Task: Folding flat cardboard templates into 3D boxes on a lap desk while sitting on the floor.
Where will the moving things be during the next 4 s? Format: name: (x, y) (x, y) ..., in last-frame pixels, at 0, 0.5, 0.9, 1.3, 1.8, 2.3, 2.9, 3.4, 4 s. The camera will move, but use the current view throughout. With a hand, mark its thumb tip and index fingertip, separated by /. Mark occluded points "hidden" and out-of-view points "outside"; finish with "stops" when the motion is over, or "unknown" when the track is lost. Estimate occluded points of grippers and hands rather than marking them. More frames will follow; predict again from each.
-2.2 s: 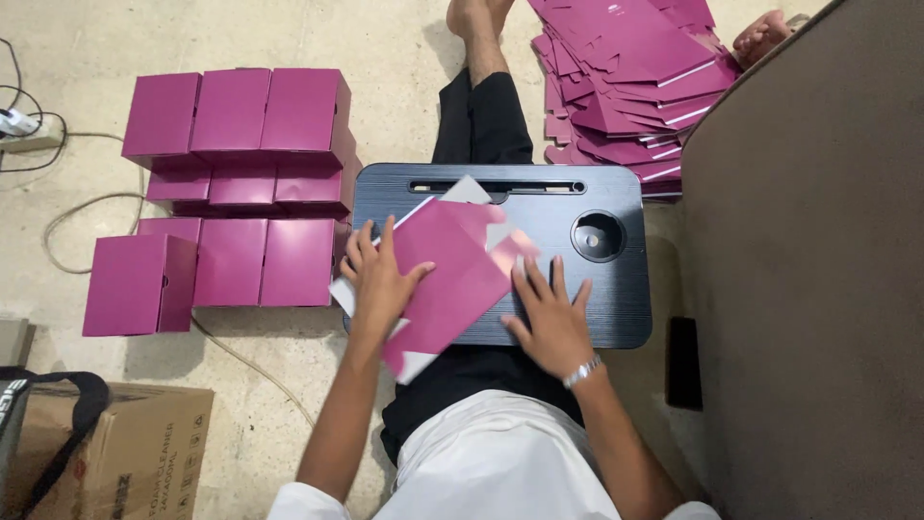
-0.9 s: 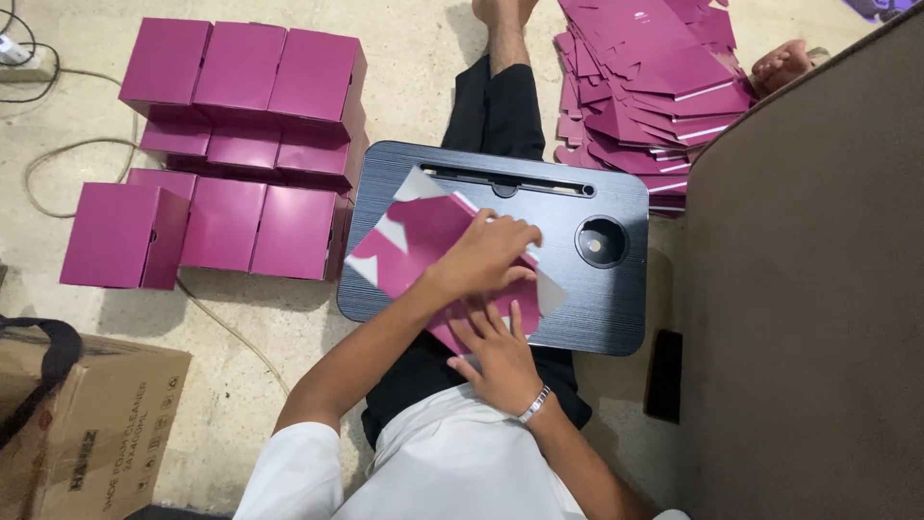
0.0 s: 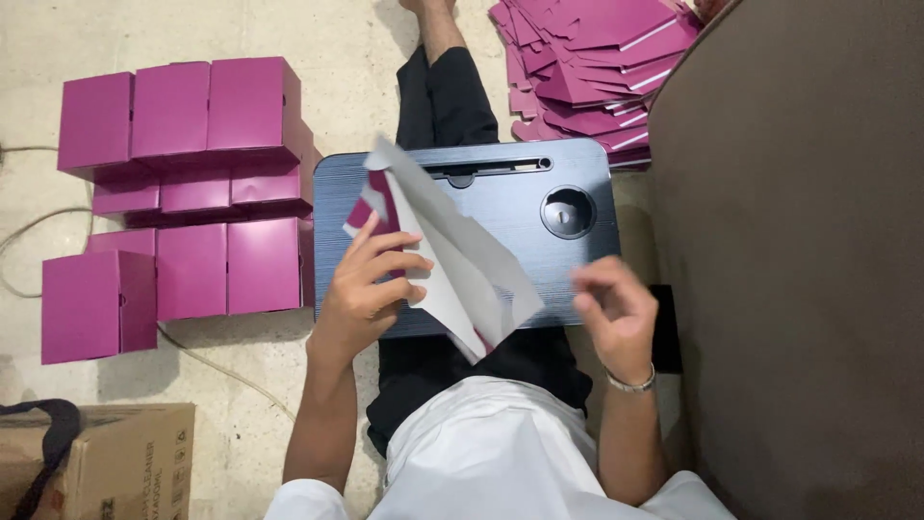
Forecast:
magenta and white cardboard box template: (448, 263) (472, 296) (482, 290) (450, 268) (439, 263) (435, 261) (429, 250) stops
left hand: (426, 277)/(418, 297) (485, 319)/(476, 341) (453, 330)/(438, 353) (303, 313)/(339, 302) (450, 276)/(434, 239) (496, 295)/(485, 248) (493, 282)/(478, 239) (468, 272)/(464, 232) (494, 288)/(485, 256)
right hand: (571, 299)/(569, 275) (510, 269)/(508, 263) (535, 259)/(536, 253) (556, 248)/(557, 238) (493, 273)/(499, 228) (478, 280)/(483, 240) (480, 219)/(485, 180) (497, 327)/(505, 283) (480, 355)/(507, 286)

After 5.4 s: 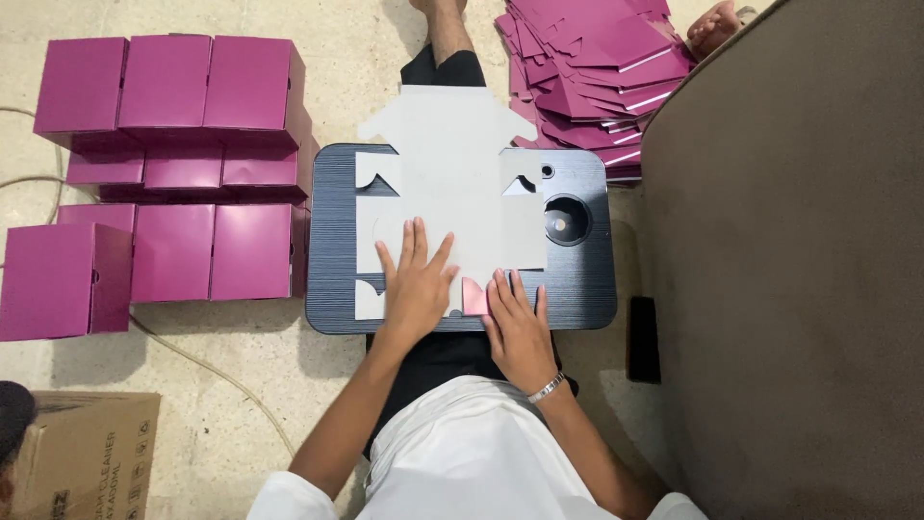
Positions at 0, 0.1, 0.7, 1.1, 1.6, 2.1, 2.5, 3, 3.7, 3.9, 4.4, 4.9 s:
magenta and white cardboard box template: (450, 211) (447, 209) (445, 210) (442, 214) (445, 217) (440, 218) (447, 214) (440, 220) (438, 277) stops
left hand: (454, 266)/(450, 237) (480, 281)/(456, 238) (480, 278)/(459, 239) (477, 280)/(457, 241) (476, 298)/(459, 254) (476, 304)/(478, 253) (475, 314)/(477, 273) (491, 323)/(489, 306) (477, 323)/(477, 276) (477, 318)/(476, 271) (477, 319)/(470, 251) (481, 319)/(478, 264)
right hand: (486, 317)/(488, 282) (471, 319)/(485, 275) (461, 320)/(489, 267) (482, 355)/(504, 303) (480, 317)/(518, 266) (461, 314)/(484, 261) (464, 244)/(494, 198) (479, 253)/(484, 217) (476, 338)/(477, 300) (513, 297)/(521, 287) (473, 302)/(498, 248) (468, 268)/(494, 221)

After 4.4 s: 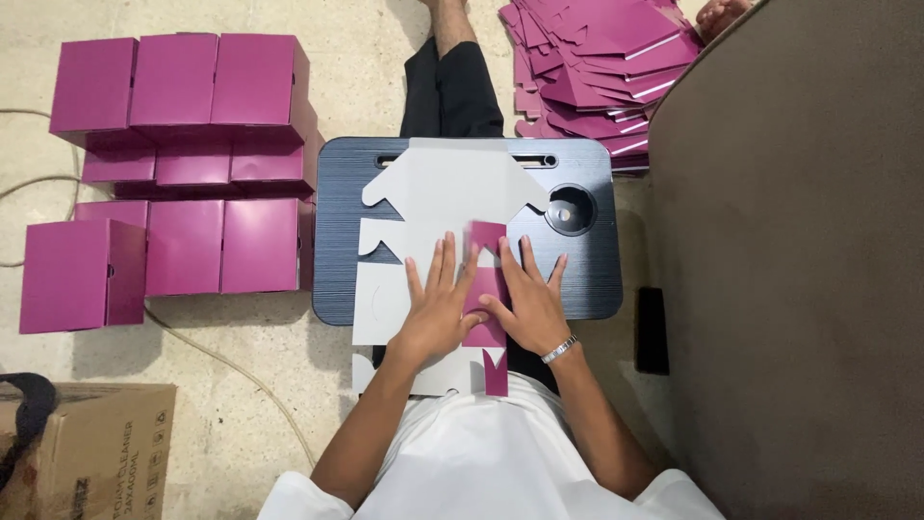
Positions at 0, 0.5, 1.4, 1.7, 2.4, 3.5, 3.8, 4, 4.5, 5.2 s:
magenta and white cardboard box template: (445, 272) (445, 270) (426, 257) (426, 276) (419, 273) (417, 231) (459, 213) (471, 214) (462, 224) (454, 220)
left hand: (481, 313)/(474, 245) (486, 313)/(482, 258) (443, 323)/(464, 278) (445, 338)/(464, 280) (492, 266)/(500, 228) (423, 285)/(454, 235) (444, 257)/(431, 194) (439, 242)/(422, 210) (456, 256)/(423, 222) (472, 276)/(427, 225)
right hand: (477, 295)/(502, 241) (472, 262)/(498, 215) (494, 282)/(525, 235) (488, 289)/(502, 241) (513, 248)/(520, 209) (485, 368)/(497, 321) (463, 394)/(460, 351) (458, 384)/(445, 341) (517, 307)/(559, 273) (465, 315)/(491, 266)

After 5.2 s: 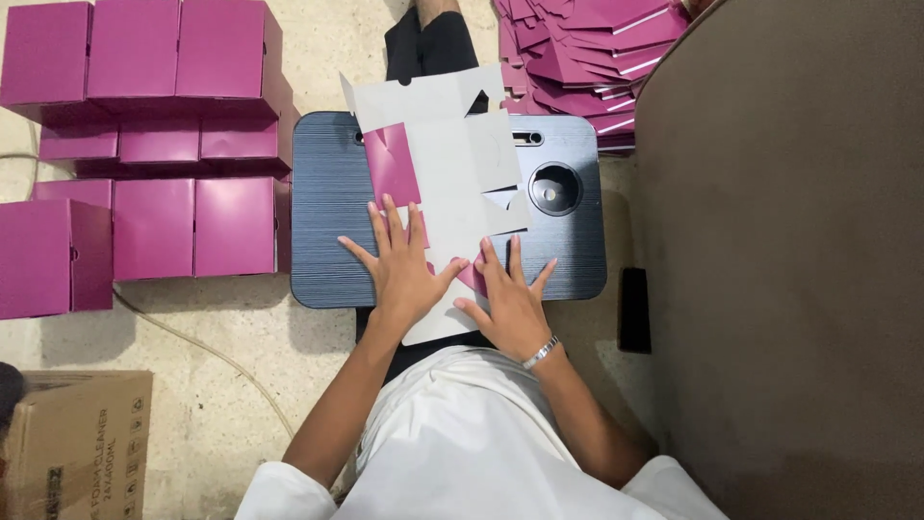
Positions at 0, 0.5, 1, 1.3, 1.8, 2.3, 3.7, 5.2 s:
magenta and white cardboard box template: (443, 202) (435, 196) (452, 215) (451, 214) (447, 211) (439, 229) stops
left hand: (462, 259)/(415, 207) (459, 256)/(408, 207) (454, 280)/(420, 216) (456, 282)/(442, 225) (453, 274)/(445, 229) (402, 274)/(415, 208) (453, 233)/(448, 203) (460, 245)/(448, 204)
right hand: (455, 299)/(481, 249) (463, 353)/(481, 295) (468, 309)/(505, 247) (445, 306)/(479, 240) (444, 282)/(479, 223) (426, 344)/(436, 280) (420, 347)/(425, 296) (455, 286)/(486, 235)

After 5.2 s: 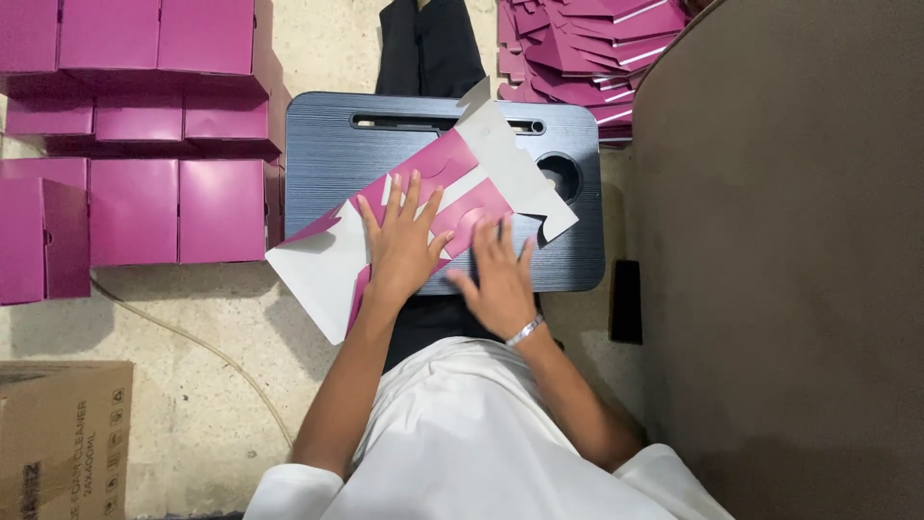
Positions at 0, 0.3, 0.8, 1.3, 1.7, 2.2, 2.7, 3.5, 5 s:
magenta and white cardboard box template: (426, 221) (406, 230) (379, 239) (377, 237) (375, 244) (389, 270) (392, 290) (441, 248) (416, 179)
left hand: (453, 233)/(440, 191) (419, 253)/(426, 202) (442, 252)/(425, 210) (441, 256)/(427, 209) (430, 262)/(425, 258) (453, 271)/(459, 258) (442, 311)/(449, 226) (424, 259)/(354, 188) (373, 229)/(380, 206)
right hand: (447, 274)/(479, 223) (464, 329)/(459, 303) (484, 282)/(489, 248) (491, 260)/(509, 221) (488, 259)/(501, 256) (487, 254)/(488, 251) (468, 268)/(469, 261) (542, 257)/(536, 247) (486, 243)/(532, 194)

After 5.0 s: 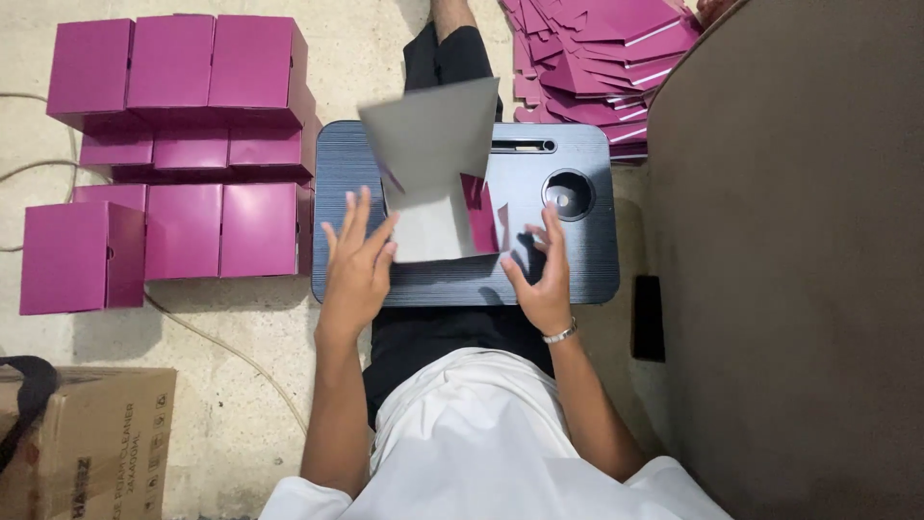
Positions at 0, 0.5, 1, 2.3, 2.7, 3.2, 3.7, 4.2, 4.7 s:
magenta and white cardboard box template: (433, 195) (426, 186) (444, 199) (469, 222) (469, 223) (466, 221) (475, 220) stops
left hand: (392, 242)/(400, 221) (434, 237)/(422, 210) (444, 248)/(455, 243) (472, 294)/(444, 264) (454, 261)/(430, 253) (452, 255)/(433, 257) (484, 270)/(485, 257) (488, 301)/(489, 294) (494, 310)/(496, 300)
right hand: (501, 255)/(544, 207) (461, 277)/(457, 251) (481, 224)/(480, 210) (494, 252)/(501, 260) (499, 253)/(505, 260) (495, 254)/(499, 262) (503, 254)/(507, 257) (495, 264)/(496, 263) (504, 269)/(498, 263)

